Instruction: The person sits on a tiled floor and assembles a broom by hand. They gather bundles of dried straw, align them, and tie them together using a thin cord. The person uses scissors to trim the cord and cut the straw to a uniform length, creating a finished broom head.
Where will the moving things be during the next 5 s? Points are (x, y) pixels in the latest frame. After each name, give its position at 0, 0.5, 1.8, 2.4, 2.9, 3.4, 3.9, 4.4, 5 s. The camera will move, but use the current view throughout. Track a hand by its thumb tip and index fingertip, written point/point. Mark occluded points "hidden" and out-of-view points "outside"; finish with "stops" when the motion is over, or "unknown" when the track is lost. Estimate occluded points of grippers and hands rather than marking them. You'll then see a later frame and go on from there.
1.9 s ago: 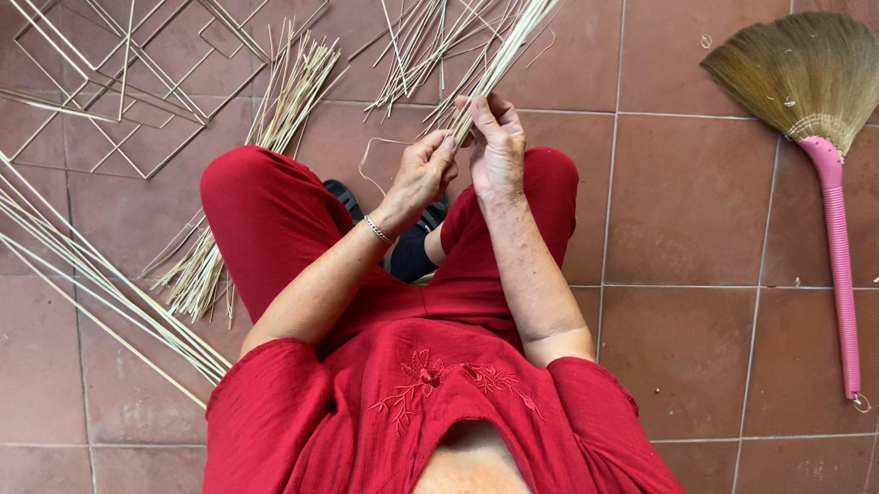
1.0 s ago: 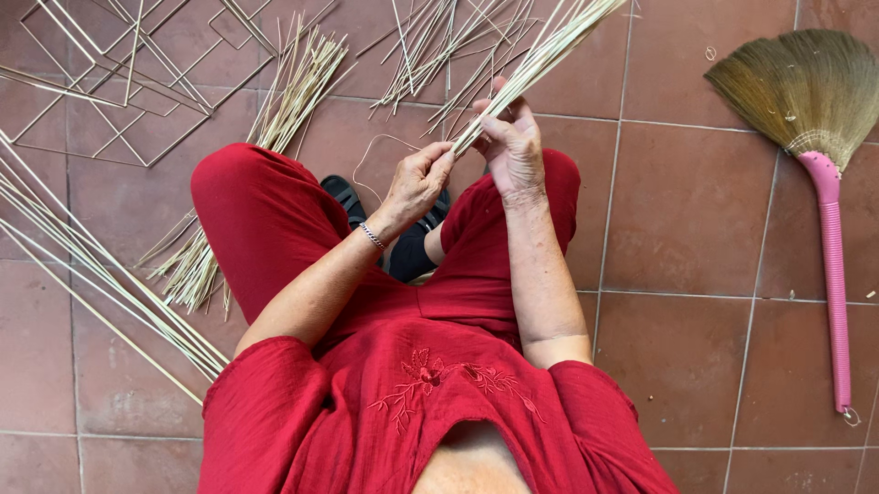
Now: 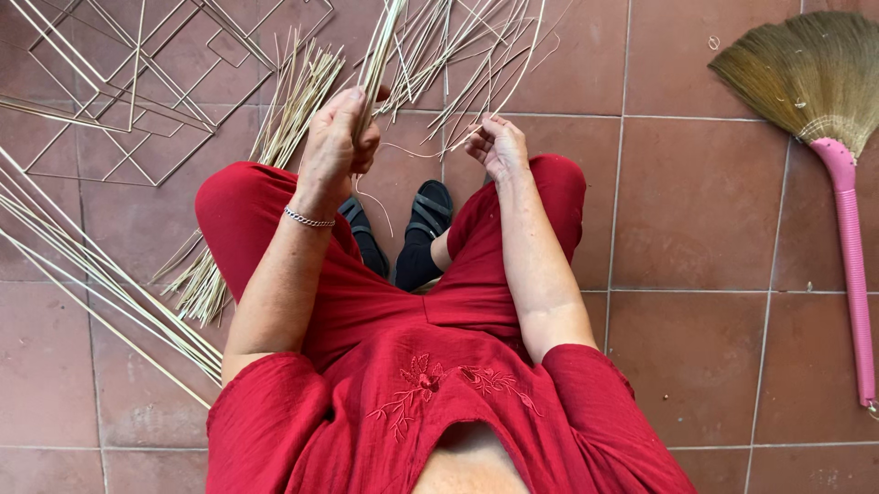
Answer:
long bundle of straw: (380, 55) (427, 81) (502, 56) (512, 40) (496, 49) (478, 58) (464, 66) (452, 93) (449, 79)
left hand: (359, 94)/(386, 99) (409, 119)/(420, 132) (318, 105)/(367, 101) (388, 131)/(383, 123) (392, 149)/(374, 157) unknown
right hand: (487, 113)/(487, 114) (466, 104)/(464, 102) (479, 68)/(473, 69) (462, 71)/(462, 68) (477, 56)/(469, 39) outside (454, 73)/(452, 77) (440, 93)/(445, 96) (439, 82)/(442, 86)

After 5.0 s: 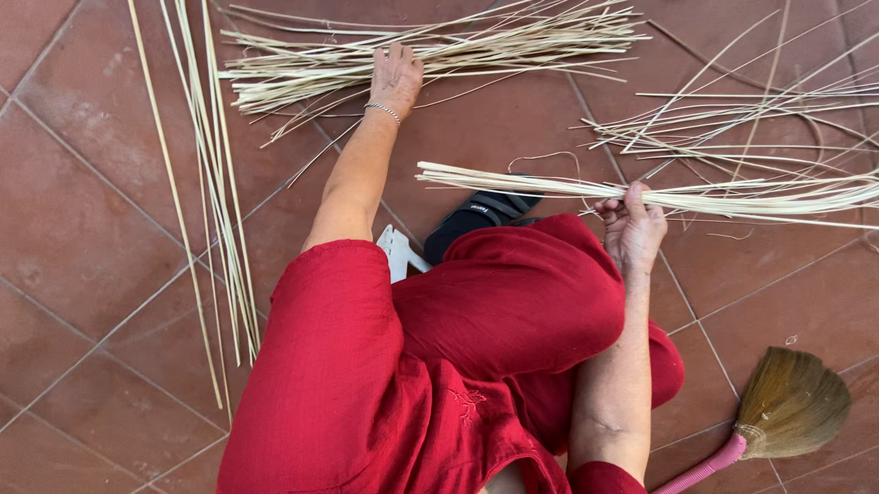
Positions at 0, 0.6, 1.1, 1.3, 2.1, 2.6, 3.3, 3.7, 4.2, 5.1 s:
long bundle of straw: (646, 196) (676, 205) (722, 209) (729, 217) (711, 204) (719, 228) (751, 248) (744, 243) (733, 237) (729, 234)
single straw strand: hidden hidden (513, 74) (611, 94) hidden hidden hidden hidden hidden hidden
left hand: (407, 82)/(413, 68) (416, 67)/(417, 61) (658, 137)/(687, 138) (728, 201)/(744, 195) (740, 232)/(752, 217) (732, 230)/(711, 208) (692, 226)/(668, 212) (686, 223)/(657, 214) (677, 212)/(649, 205) (675, 201)/(665, 192)
right hand: (637, 188)/(631, 189) (669, 195)/(665, 191) (750, 215)/(753, 205) (765, 229)/(773, 215) (750, 228)/(759, 200) (737, 227)/(749, 218) (732, 228)/(740, 219) (741, 233)/(746, 226) (729, 228)/(730, 215) (726, 232)/(740, 209)

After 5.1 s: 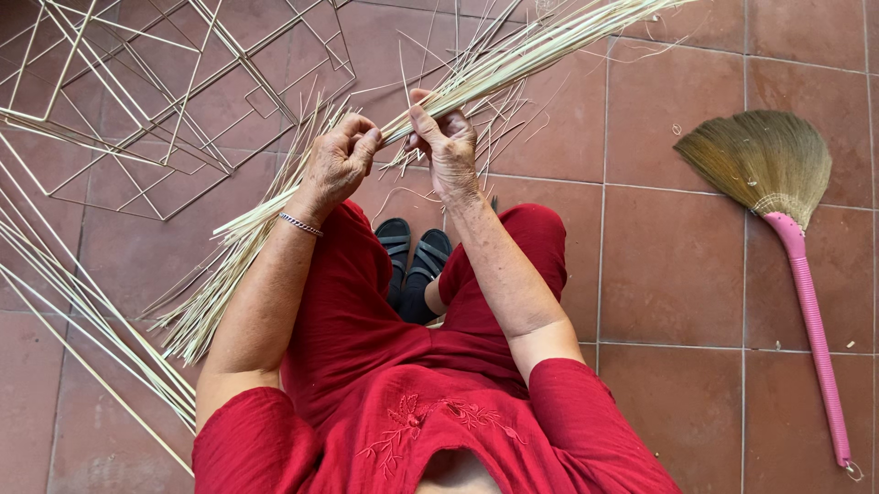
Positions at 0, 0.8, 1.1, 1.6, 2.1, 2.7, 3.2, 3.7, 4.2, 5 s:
long bundle of straw: (433, 110) (426, 109) (433, 108) (422, 120) (343, 137) (338, 122) (362, 117) (362, 116) (412, 106) (443, 111)
single straw strand: hidden hidden hidden (644, 51) (648, 88) (652, 117) (624, 115) (587, 112) stops
left hand: (376, 134)/(378, 135) (381, 138)/(381, 143) (383, 140)/(383, 143) (384, 142)/(381, 146) (354, 132)/(352, 141) (337, 129)/(340, 133) (340, 139)/(344, 149) (331, 143)/(340, 162) (344, 147)/(350, 168) (400, 163)/(394, 153)
right hand: (417, 112)/(416, 96) (536, 48)/(554, 18) (528, 41)/(529, 29) (714, 29)/(710, 27) unknown

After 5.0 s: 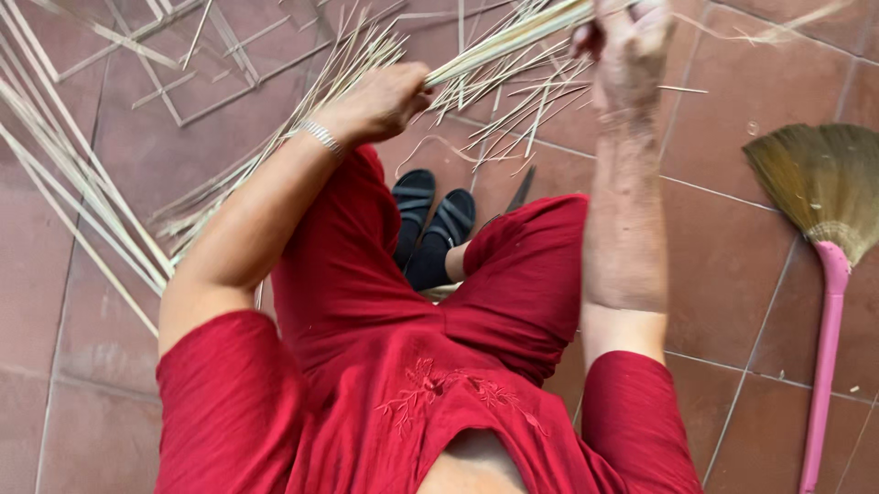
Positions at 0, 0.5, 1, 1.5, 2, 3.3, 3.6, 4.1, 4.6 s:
long bundle of straw: (494, 49) (450, 57) (435, 52) (462, 54) (480, 32) (493, 40) (539, 15) (530, 13) (516, 7)
left hand: (433, 102)/(428, 89) (447, 99)/(439, 88) (428, 95)/(420, 86) (316, 102)/(323, 103) (283, 115)/(279, 111) (381, 49)/(381, 26) (525, 4)/outside outside (486, 1)/outside
right hand: outside (476, 15)/(482, 34) (433, 14)/(441, 33) (526, 25)/(527, 16) (491, 18)/(483, 12) (460, 38)/(454, 37) (464, 56)/(463, 67) (442, 52)/(447, 57) (431, 56)/(435, 62)

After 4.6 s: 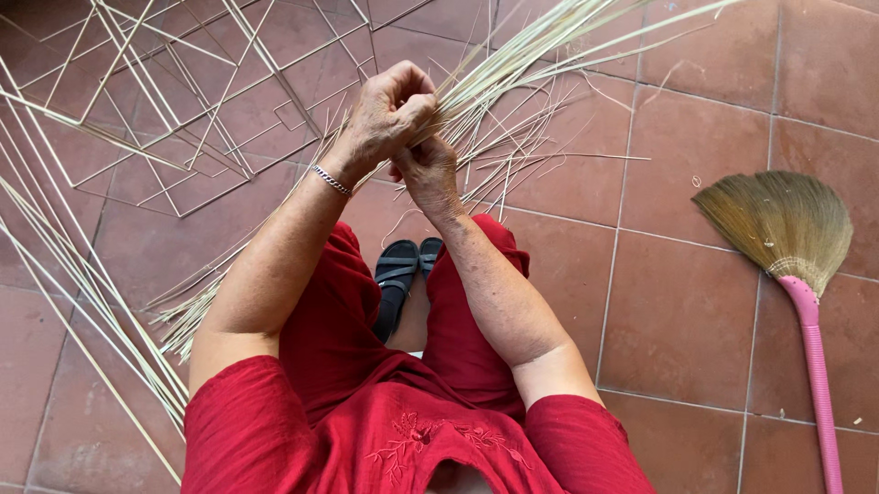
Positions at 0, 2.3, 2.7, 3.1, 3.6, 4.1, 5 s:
long bundle of straw: (453, 102) (413, 182) (420, 184) (416, 179) (412, 181) (407, 175) (386, 187)
left hand: (426, 100)/(429, 97) (258, 270)/(262, 268) (266, 213)/(270, 213) (313, 249)/(310, 241) (305, 264)/(304, 252) (298, 216)/(286, 214) (340, 209)/(331, 203)
right hand: (392, 143)/(396, 147) (467, 134)/(474, 135) (450, 137)/(452, 140) (439, 132)/(442, 138) (433, 125)/(438, 132) (451, 103)/(457, 104) (544, 58)/(542, 69)

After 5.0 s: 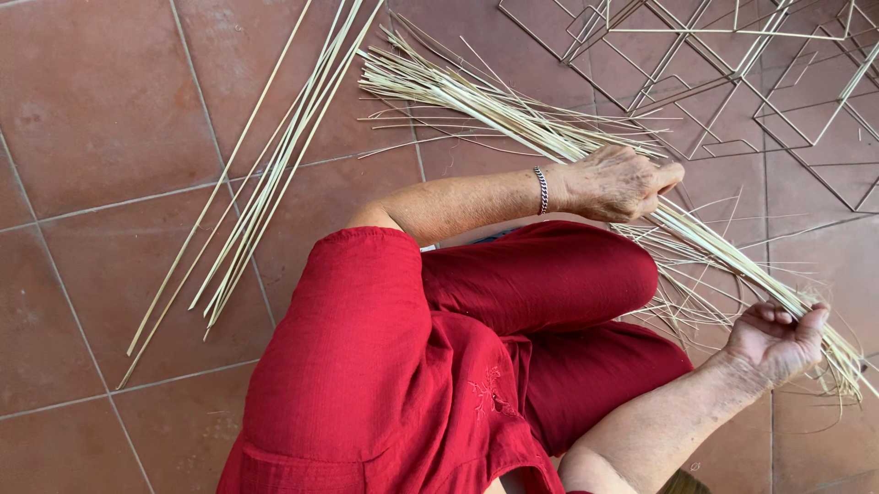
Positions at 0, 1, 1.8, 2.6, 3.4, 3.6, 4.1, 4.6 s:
long bundle of straw: (646, 206) (742, 255) (741, 254) (662, 216) (659, 221) (659, 226) (643, 227) (624, 226)
left hand: (651, 195)/(657, 185) (609, 157)/(614, 160) (610, 151)/(618, 152) (619, 190)/(613, 180) (523, 138)/(523, 131) (498, 133)/(496, 122) (444, 129)/(450, 121) (465, 113)/(469, 126)
right hand: (830, 313)/(816, 313) (803, 278)/(804, 265) (791, 278)/(788, 274) (814, 302)/(812, 296) (827, 325)/(817, 324) (824, 327)/(814, 326) (821, 313)/(814, 314) (823, 328)/(810, 324)

